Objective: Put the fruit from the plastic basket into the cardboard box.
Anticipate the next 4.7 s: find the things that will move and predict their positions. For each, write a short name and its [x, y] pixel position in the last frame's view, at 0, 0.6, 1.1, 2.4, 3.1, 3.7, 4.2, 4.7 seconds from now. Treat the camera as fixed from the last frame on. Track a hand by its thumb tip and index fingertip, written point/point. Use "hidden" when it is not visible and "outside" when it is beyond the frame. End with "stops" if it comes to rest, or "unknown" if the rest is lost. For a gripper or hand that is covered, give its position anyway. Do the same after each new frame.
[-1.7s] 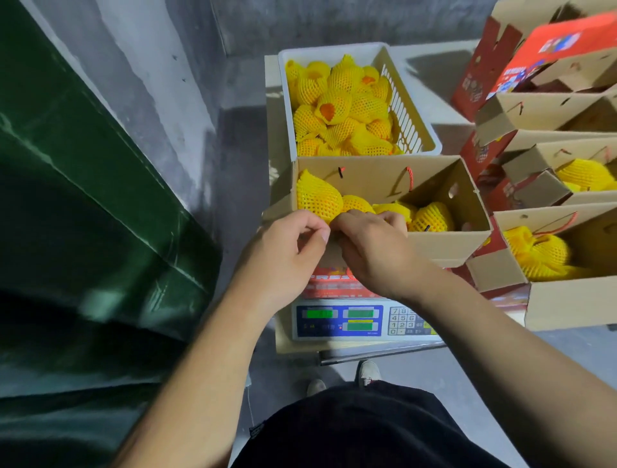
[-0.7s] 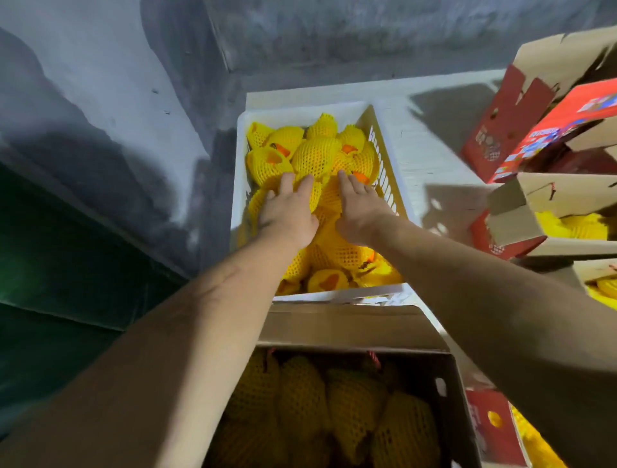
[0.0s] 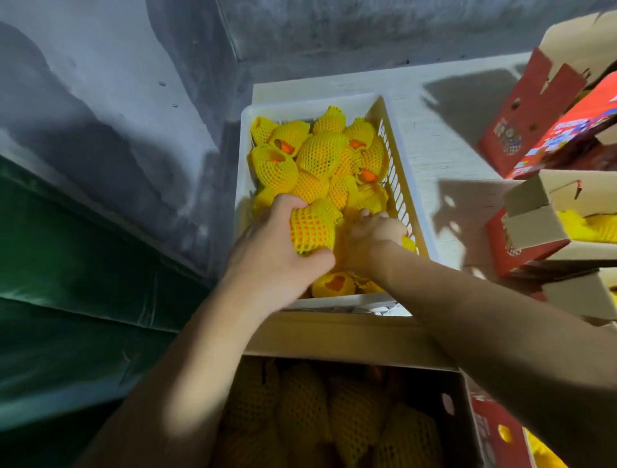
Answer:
fruit in yellow foam net: [308, 230] [261, 371] outside stops
fruit in yellow foam net: [371, 253] [371, 249] [392, 398] [393, 416] stops
fruit in yellow foam net: hidden [357, 226] [329, 315] [208, 460] outside outside [297, 407] [250, 434]
left hand: [333, 249]/[307, 204] [282, 442]/[245, 348] outside/[236, 366] outside outside outside outside outside
right hand: [339, 262]/[360, 221] [347, 271]/[361, 233] [290, 457]/[259, 422] outside outside outside outside/[237, 461] outside

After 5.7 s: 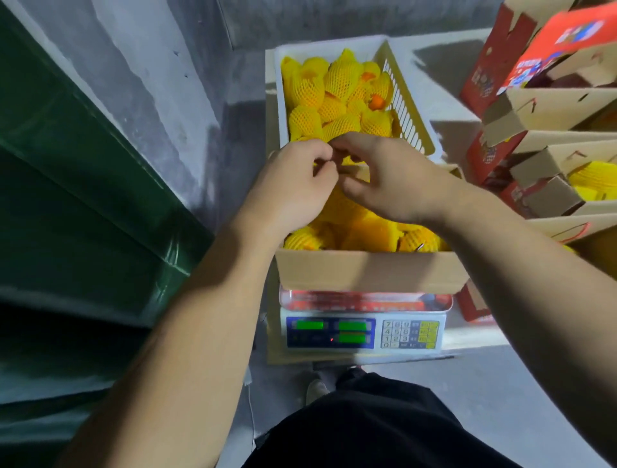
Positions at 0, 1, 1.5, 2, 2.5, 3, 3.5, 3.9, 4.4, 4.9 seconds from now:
fruit in yellow foam net: hidden hidden [342, 178] [349, 125] [311, 173] [314, 194] [296, 196] stops
fruit in yellow foam net: hidden hidden [377, 160] [390, 110] [422, 129] [453, 212] [384, 262] [331, 297] [344, 295] [341, 271]
left hand: [331, 159]/[335, 172] [363, 177]/[345, 174] [372, 175]/[349, 167] [377, 117]/[358, 106] [331, 133]/[335, 108] [336, 205]/[306, 152] [365, 300]/[357, 232] [326, 323]/[313, 233] [317, 330]/[311, 242] [315, 297]/[307, 268]
right hand: [343, 178]/[332, 152] [383, 178]/[384, 175] [370, 170]/[362, 163] [373, 115]/[378, 108] [393, 135]/[397, 103] [426, 206]/[442, 179] [362, 251]/[366, 224] [328, 267]/[293, 258] [341, 270]/[305, 237] [347, 247]/[331, 225]

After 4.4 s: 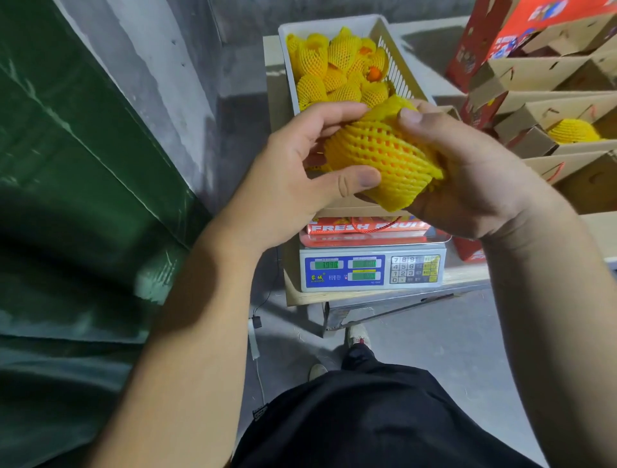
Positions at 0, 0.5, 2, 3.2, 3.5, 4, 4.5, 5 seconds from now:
fruit in yellow foam net: [418, 132] [418, 132] [418, 132] [418, 132] [418, 132] [418, 132] [409, 102] [440, 79]
fruit in yellow foam net: [384, 156] [378, 146] [439, 140] [440, 136] [409, 99] [293, 85] [276, 100] [407, 176]
left hand: [369, 170]/[359, 113] [365, 151]/[349, 151] [342, 162]/[342, 146] [355, 143]/[358, 131] [451, 81]/[420, 44] [356, 62]/[329, 52] [359, 71]/[332, 53] [417, 93]/[401, 64]
right hand: [385, 125]/[347, 128] [386, 118]/[365, 119] [363, 170]/[362, 144] [440, 114]/[455, 95] [435, 44]/[417, 53] unknown

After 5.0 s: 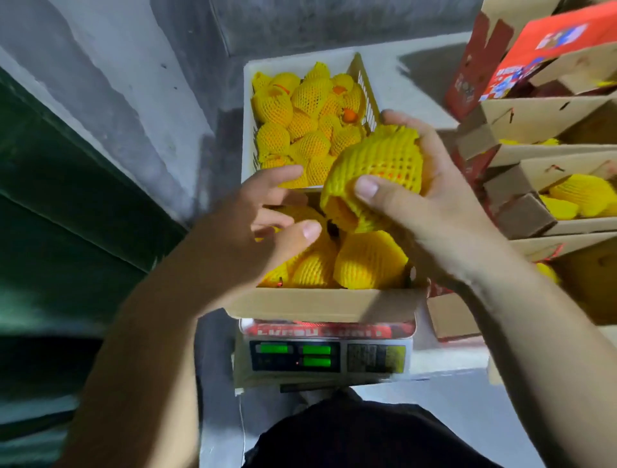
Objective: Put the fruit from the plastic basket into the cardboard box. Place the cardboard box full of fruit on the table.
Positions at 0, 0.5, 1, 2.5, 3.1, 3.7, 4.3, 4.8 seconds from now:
open cardboard fruit box: [328, 265] [328, 265] [328, 265] [321, 267] [330, 318] outside outside outside
fruit in yellow foam net: [374, 178] [242, 228] [189, 263] [372, 265] stops
left hand: [315, 228]/[309, 173] [205, 309]/[189, 242] [144, 370]/[147, 277] [237, 237]/[251, 229] [180, 269]/[214, 250] outside outside outside
right hand: [358, 184]/[380, 117] [171, 297]/[187, 258] [141, 312]/[138, 292] [396, 249]/[390, 246] [475, 366]/[470, 374] outside outside outside

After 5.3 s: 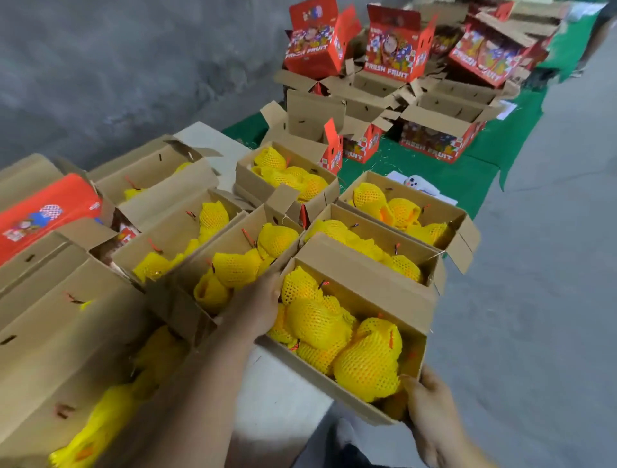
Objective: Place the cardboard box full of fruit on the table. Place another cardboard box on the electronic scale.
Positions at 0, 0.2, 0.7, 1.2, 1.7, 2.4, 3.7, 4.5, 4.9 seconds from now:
open cardboard fruit box: [345, 328] [343, 311] [331, 295] stops
open cardboard fruit box: [106, 386] [106, 386] [106, 386] [106, 386] [106, 386] [126, 391] [114, 390] [124, 371] [132, 377]
fruit in yellow foam net: [366, 367] [366, 367] [341, 292] stops
left hand: [275, 287]/[281, 270] [270, 294]/[270, 270] [278, 312]/[263, 294] [217, 321]/[220, 302] outside outside [92, 462]/outside [44, 450]/[40, 455] [62, 461]/[47, 460]
right hand: [393, 360]/[387, 353] [375, 335]/[374, 323] [308, 316]/[313, 272] [230, 329]/[218, 327] outside outside/[128, 427] [141, 415]/[160, 377] [149, 387]/[174, 362] [176, 345]/[161, 305]

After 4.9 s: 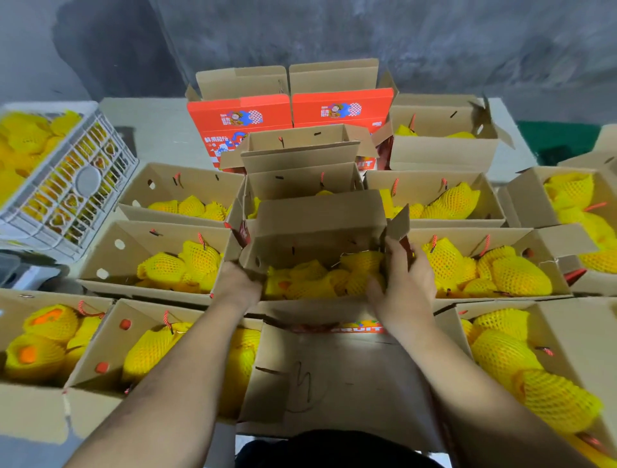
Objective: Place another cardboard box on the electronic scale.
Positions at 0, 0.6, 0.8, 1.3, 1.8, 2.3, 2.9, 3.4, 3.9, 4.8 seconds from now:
open cardboard fruit box: [316, 265] [311, 269] [313, 262] [300, 240] [287, 269] [192, 236] outside outside outside outside
left hand: [262, 278]/[255, 268] [249, 279]/[252, 281] [244, 258]/[252, 259] [191, 231]/[207, 230] [198, 231]/[212, 212] [41, 240]/[48, 262] outside outside outside outside
right hand: [372, 281]/[387, 243] [367, 291]/[375, 253] [366, 291]/[382, 253] [379, 242]/[423, 177] [357, 281]/[352, 274] [310, 185]/[306, 207] outside outside outside outside

